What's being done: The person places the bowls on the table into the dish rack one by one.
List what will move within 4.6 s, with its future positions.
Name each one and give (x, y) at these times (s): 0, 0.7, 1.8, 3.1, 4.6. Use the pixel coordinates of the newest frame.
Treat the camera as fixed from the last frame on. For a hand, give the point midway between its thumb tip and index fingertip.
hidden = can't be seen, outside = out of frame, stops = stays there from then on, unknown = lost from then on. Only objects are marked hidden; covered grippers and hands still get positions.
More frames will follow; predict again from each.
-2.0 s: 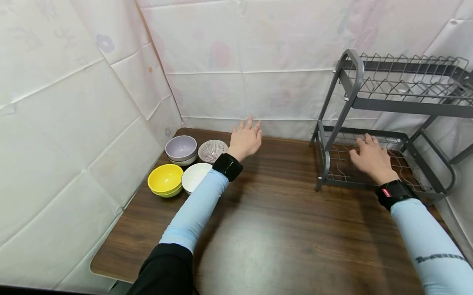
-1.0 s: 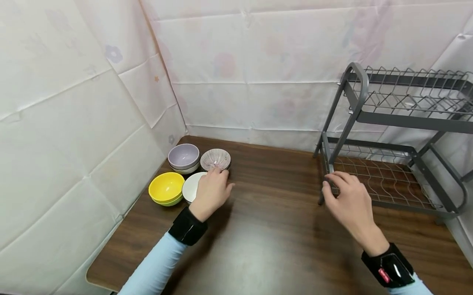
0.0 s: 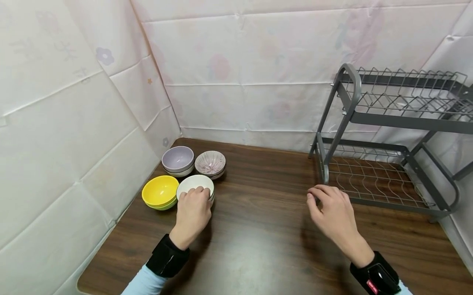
white textured bowl: (196, 187) (196, 185) (266, 182) (308, 192) (357, 154)
left hand: (201, 203) (196, 202) (253, 198) (293, 199) (322, 193)
right hand: (305, 195) (296, 197) (291, 199) (306, 209) (364, 160)

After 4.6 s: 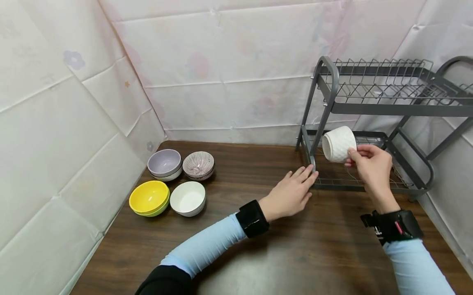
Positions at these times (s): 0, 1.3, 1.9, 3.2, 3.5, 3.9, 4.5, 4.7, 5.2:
white textured bowl: (339, 144) (320, 139) stops
left hand: (309, 184) (309, 183) (309, 183) (256, 183) (239, 186) (233, 186) (177, 180) (163, 191) (146, 210)
right hand: (346, 149) (322, 133) (319, 134) (310, 175) (297, 187) (295, 191) stops

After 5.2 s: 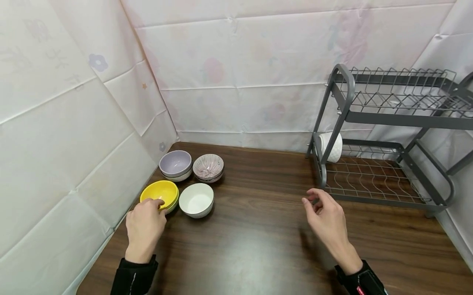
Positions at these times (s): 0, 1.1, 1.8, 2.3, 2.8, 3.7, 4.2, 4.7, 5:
yellow bowl: (160, 195) (160, 194) (170, 180) (191, 175) (229, 178) (272, 184) (279, 184) (288, 179) (294, 175)
left hand: (155, 208) (156, 203) (164, 191) (185, 187) (222, 189) (263, 199) (269, 199) (275, 195) (282, 191)
right hand: (301, 198) (302, 200) (303, 200) (305, 200) (298, 199) (279, 201) (281, 202) (289, 198) (296, 194)

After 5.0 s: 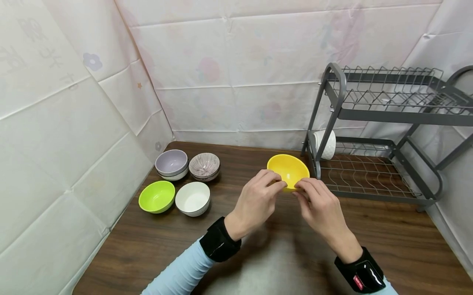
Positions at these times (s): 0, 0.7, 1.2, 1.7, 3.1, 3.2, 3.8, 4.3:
yellow bowl: (288, 171) (315, 165) (352, 157) (367, 141) (346, 146) stops
left hand: (277, 188) (284, 183) (285, 184) (288, 185) (295, 184) (295, 184) (294, 186) (290, 185)
right hand: (291, 191) (322, 179) (367, 173) (376, 148) (350, 143) stops

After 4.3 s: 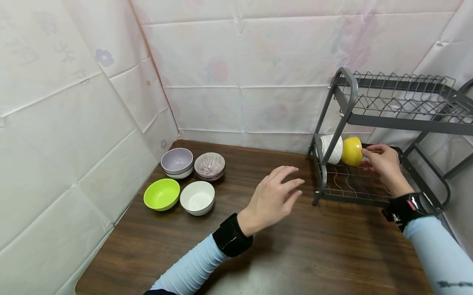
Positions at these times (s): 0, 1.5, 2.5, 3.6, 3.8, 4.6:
left hand: (297, 188) (264, 190) (190, 164) (172, 169) stops
right hand: (360, 150) (303, 200) (299, 201) (297, 204) stops

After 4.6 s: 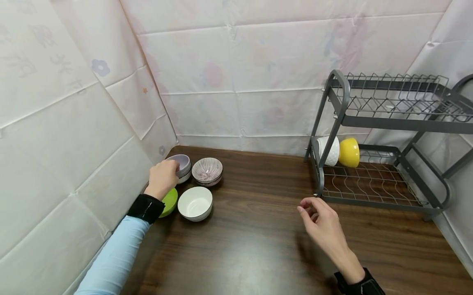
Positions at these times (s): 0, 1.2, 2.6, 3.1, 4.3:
lavender bowl: (177, 166) (176, 158) (211, 158) (226, 164) (259, 184)
left hand: (167, 176) (166, 167) (202, 167) (216, 175) (247, 198)
right hand: (295, 208) (295, 208) (298, 208) (297, 203) (266, 199)

